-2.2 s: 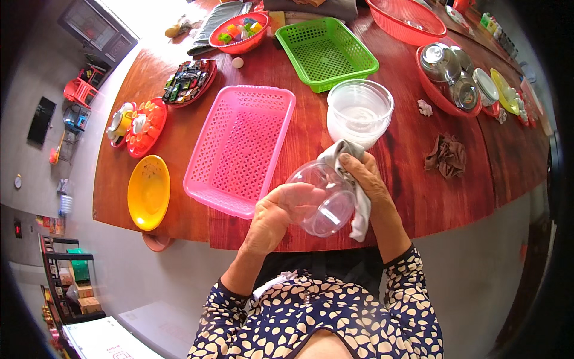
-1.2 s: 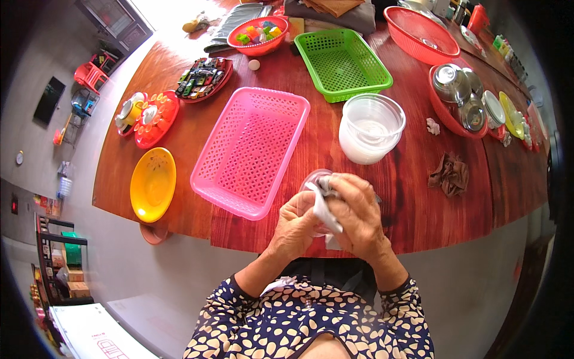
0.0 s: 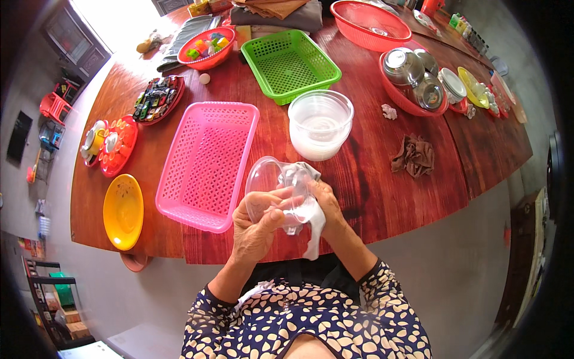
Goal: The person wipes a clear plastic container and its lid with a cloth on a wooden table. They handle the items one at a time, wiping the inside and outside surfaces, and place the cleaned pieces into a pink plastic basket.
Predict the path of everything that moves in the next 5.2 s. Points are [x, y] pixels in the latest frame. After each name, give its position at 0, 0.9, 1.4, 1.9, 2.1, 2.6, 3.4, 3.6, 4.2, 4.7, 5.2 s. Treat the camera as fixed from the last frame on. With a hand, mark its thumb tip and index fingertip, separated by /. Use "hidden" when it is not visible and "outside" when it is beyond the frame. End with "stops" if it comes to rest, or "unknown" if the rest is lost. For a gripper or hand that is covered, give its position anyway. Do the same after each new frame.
clear plastic container: [276, 192] [276, 178] [265, 166] [180, 143] [197, 135] [206, 132] [207, 127] [212, 134] [213, 142] stops
clear plastic container: [320, 117] [320, 117] [320, 117] [320, 117] [320, 117] [320, 117] [320, 117] [320, 117] [320, 117] [320, 117] [301, 103]
light grey cloth: [307, 203] [304, 187] [288, 201] [309, 196] [308, 197] [310, 202] [309, 200] [308, 201] [307, 201] [334, 199] [330, 201]
left hand: [276, 211]/[277, 202] [283, 205]/[262, 197] [279, 194]/[250, 189] [207, 164]/[179, 151] [215, 159]/[208, 146] [212, 155]/[214, 149] [209, 142]/[210, 141] [196, 143]/[199, 142] [203, 150]/[201, 148] [298, 144]/[291, 109] [307, 135]/[311, 129]
right hand: [305, 177]/[290, 176] [310, 176]/[294, 175] [277, 212]/[273, 205] [311, 201]/[308, 190] [309, 202]/[310, 189] [309, 209]/[311, 194] [307, 209]/[310, 188] [306, 209]/[309, 189] [308, 209]/[309, 189] [328, 205]/[336, 183] [327, 210]/[332, 190]

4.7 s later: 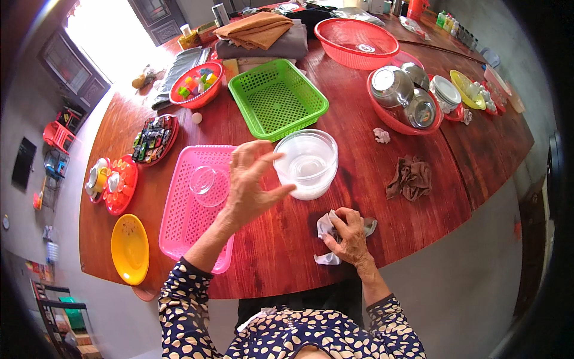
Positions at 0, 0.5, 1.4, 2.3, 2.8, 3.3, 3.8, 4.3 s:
clear plastic container: [307, 159] [284, 149] [292, 240] [287, 241] [294, 242] [296, 242] [297, 245] [259, 246]
light grey cloth: [330, 232] [327, 234] [306, 258] [288, 237] [288, 233] [289, 231] [289, 255] [257, 260]
left hand: [287, 186]/[277, 153] [292, 181]/[296, 174] [287, 273]/[288, 261] [277, 247]/[269, 224] [285, 251]/[278, 228] [284, 252]/[277, 228] [285, 250]/[279, 226] [237, 256]/[247, 225]
right hand: [325, 238]/[331, 216] [324, 242]/[328, 223] [312, 268]/[309, 256] [297, 248]/[297, 232] [287, 242]/[287, 232] [285, 243]/[287, 232] [295, 273]/[289, 261] [263, 284]/[255, 267]

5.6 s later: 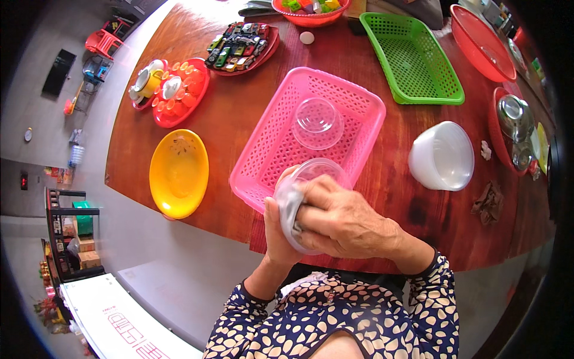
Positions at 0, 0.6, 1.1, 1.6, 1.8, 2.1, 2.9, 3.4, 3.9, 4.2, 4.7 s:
clear plastic container: [312, 202] [302, 212] [328, 246] [352, 242] [352, 240] [354, 239] [359, 244] [356, 251] [343, 246] [346, 246] [347, 240]
light grey cloth: [292, 211] [296, 203] [312, 210] [348, 252] [348, 238] [349, 272] [366, 225] [349, 225] [355, 223] [359, 228] [362, 204]
left hand: [259, 198]/[304, 174] [251, 207]/[291, 183] [278, 240]/[308, 203] [307, 241]/[345, 211] [308, 238]/[342, 208] [309, 232]/[347, 207] [315, 234]/[346, 208] [317, 234]/[346, 211] [323, 256]/[324, 209] [333, 273]/[329, 208] [349, 262]/[336, 199]
right hand: [301, 236]/[301, 219] [305, 223]/[300, 213] [317, 234]/[313, 224] [352, 260]/[353, 252] [346, 248]/[348, 235] [352, 275]/[345, 268] [359, 223]/[372, 188] [352, 233]/[357, 224] [350, 221]/[363, 204] [358, 225]/[366, 213] [358, 207]/[374, 191]

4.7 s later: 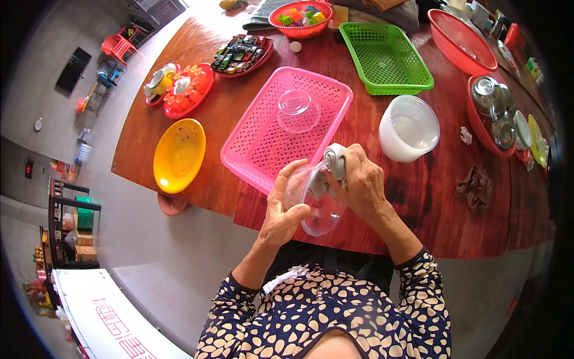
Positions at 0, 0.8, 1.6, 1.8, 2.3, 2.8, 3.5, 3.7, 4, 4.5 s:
clear plastic container: [315, 197] [310, 193] [304, 191] [316, 199] [314, 197] [314, 200] [311, 198] [316, 206] [313, 201] [304, 194]
light grey cloth: [330, 168] [313, 196] [310, 181] [315, 202] [319, 175] [299, 208] [294, 207] [305, 223] [303, 197] [315, 234]
left hand: [311, 208]/[304, 160] [305, 208]/[295, 161] [288, 198]/[288, 166] [305, 211]/[298, 167] [283, 199]/[297, 166] [282, 202]/[302, 174] [283, 208]/[296, 171] [289, 216]/[298, 171] [295, 212]/[296, 169] [280, 208]/[282, 162]
right hand: [327, 172]/[340, 155] [320, 201]/[319, 183] [322, 201]/[313, 170] [326, 222]/[314, 201] [335, 190]/[337, 166] [303, 221]/[300, 202] [303, 223]/[293, 209] [318, 227]/[309, 218] [314, 212]/[314, 196] [328, 241]/[327, 230]

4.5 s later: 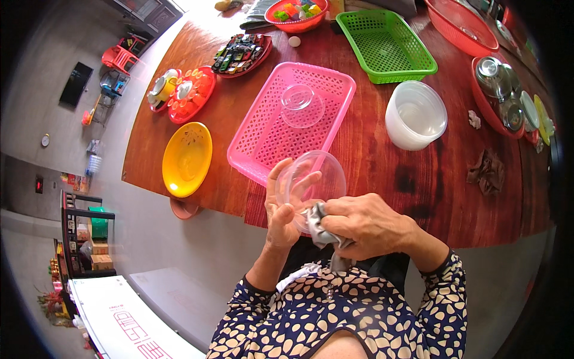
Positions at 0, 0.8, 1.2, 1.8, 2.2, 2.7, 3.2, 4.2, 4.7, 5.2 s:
clear plastic container: [311, 190] [330, 169] [329, 171] [334, 193] [346, 195] [321, 170] [318, 176] [338, 196] [323, 168] [326, 155]
light grey cloth: [325, 231] [351, 198] [336, 182] [330, 165] [347, 162] [359, 187] [349, 179] [348, 174] [351, 196] [326, 180]
left hand: [287, 206]/[287, 159] [341, 219]/[333, 191] [344, 209]/[341, 184] [344, 217]/[344, 209] [354, 231]/[351, 225] [333, 201]/[326, 196] [329, 202]/[326, 200] [346, 226]/[344, 218] [318, 180]/[314, 182] [290, 162]/[326, 157]
right hand: [339, 236]/[337, 225] [360, 209]/[351, 187] [333, 209]/[338, 184] [332, 184]/[335, 173] [349, 163]/[346, 161] [367, 165]/[350, 155] [348, 183]/[345, 152] [350, 174]/[336, 163] [361, 168]/[351, 152] [328, 201]/[316, 188]

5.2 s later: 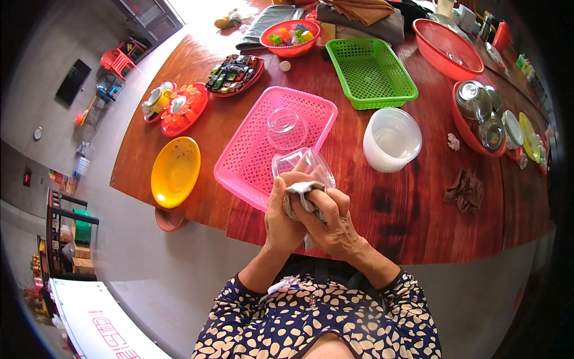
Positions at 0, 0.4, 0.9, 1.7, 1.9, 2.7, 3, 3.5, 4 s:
clear plastic container: [303, 175] [282, 180] [303, 177] [279, 125] [271, 141] [285, 129] stops
light grey cloth: [303, 198] [337, 203] [349, 218] stops
left hand: [271, 180]/[303, 177] [251, 179]/[266, 185] [272, 169]/[286, 167] [274, 180]/[271, 170] [279, 185]/[272, 177] [281, 186]/[278, 180] [282, 183]/[278, 177] [370, 137]/[357, 138] [364, 135]/[356, 136]
right hand: [305, 218]/[293, 204] [337, 219]/[333, 199] [305, 206]/[332, 142] [287, 146]/[282, 103] [282, 163]/[263, 129] [289, 146]/[282, 107] [339, 131]/[338, 104] [410, 142]/[415, 142] [418, 138]/[421, 136]

